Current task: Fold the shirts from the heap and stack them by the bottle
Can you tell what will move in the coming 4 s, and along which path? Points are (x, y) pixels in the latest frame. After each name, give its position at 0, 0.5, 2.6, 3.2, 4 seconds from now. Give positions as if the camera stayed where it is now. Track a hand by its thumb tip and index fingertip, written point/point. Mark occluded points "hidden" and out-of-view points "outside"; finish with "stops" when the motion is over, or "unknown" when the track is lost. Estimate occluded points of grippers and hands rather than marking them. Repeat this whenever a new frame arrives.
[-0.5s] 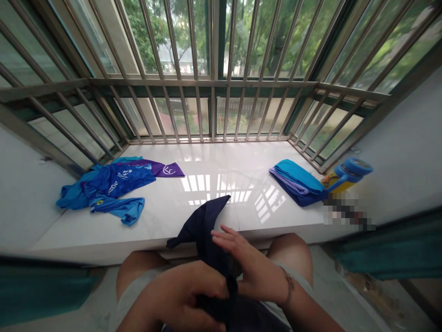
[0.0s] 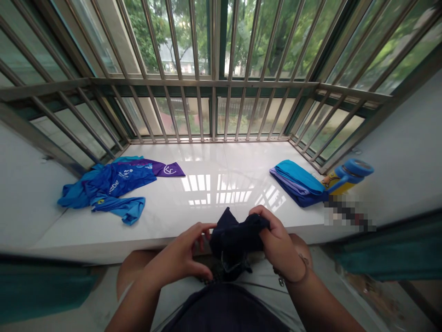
navy T-shirt with patterned shoulders: (237, 241) (263, 249) (262, 268) (241, 222) (237, 254)
left hand: (213, 281)/(216, 227) (242, 266)/(245, 256) (206, 318)/(213, 285) (229, 216)/(231, 217) (219, 283)/(228, 263)
right hand: (250, 222)/(250, 222) (283, 205)/(278, 210) (311, 210)/(306, 227) (270, 188)/(266, 186) (245, 238)/(250, 235)

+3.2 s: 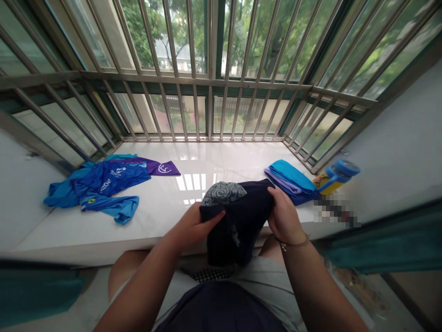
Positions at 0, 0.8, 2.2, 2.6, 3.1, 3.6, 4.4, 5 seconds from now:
navy T-shirt with patterned shoulders: (235, 219) (231, 251) (216, 208) (213, 205) (215, 205) (214, 209) stops
left hand: (224, 214)/(226, 215) (213, 281)/(222, 261) (166, 165)/(163, 169) (191, 171)/(191, 162) (199, 228)/(198, 212) (176, 198)/(172, 200) (182, 193)/(180, 190) (180, 200)/(176, 205)
right hand: (264, 187)/(260, 185) (239, 235)/(244, 233) (259, 172)/(260, 173) (236, 177)/(236, 169) (228, 232)/(228, 215) (231, 209)/(231, 207) (220, 210)/(221, 199) (220, 210)/(221, 199)

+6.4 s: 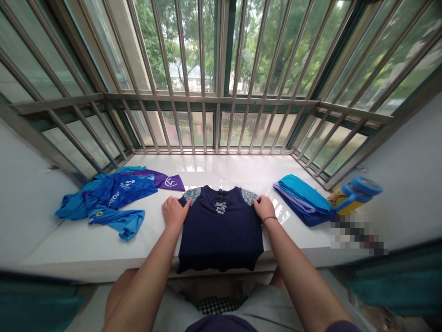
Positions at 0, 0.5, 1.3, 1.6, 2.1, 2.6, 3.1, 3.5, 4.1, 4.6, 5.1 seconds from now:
left hand: (188, 200)/(178, 199) (189, 201)/(187, 201) (213, 225)/(214, 212) (200, 199)/(203, 198) (208, 193)/(206, 193) (211, 188)/(206, 186) (197, 225)/(198, 222) (197, 205)/(197, 204) (203, 191)/(200, 190) (190, 232)/(196, 229) (198, 219)/(201, 213)
right hand: (255, 200)/(255, 202) (250, 200)/(252, 199) (236, 227)/(237, 211) (240, 214)/(236, 215) (238, 207)/(239, 214) (237, 188)/(238, 188) (253, 224)/(248, 221) (247, 211)/(245, 209) (245, 193)/(245, 191) (263, 236)/(253, 230) (250, 225)/(247, 216)

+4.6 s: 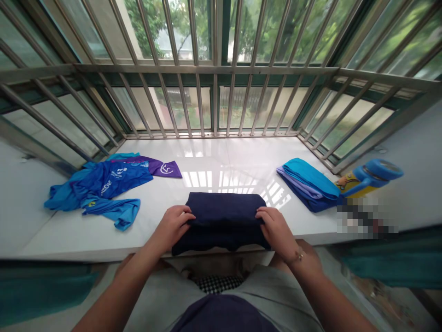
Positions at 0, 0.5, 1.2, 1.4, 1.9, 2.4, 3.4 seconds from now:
navy T-shirt with patterned shoulders: (222, 222) (221, 224) (223, 193) (225, 206) (228, 218) (226, 219) (225, 219)
left hand: (187, 221)/(194, 218) (196, 207)/(199, 201) (195, 183)/(196, 182) (187, 215)/(193, 214) (191, 210)/(188, 206) (202, 203)/(196, 206) (197, 200)/(193, 208)
right hand: (264, 223)/(254, 217) (250, 212)/(247, 203) (253, 185)/(249, 181) (264, 215)/(253, 209) (268, 208)/(263, 203) (253, 201)/(253, 201) (253, 205)/(257, 204)

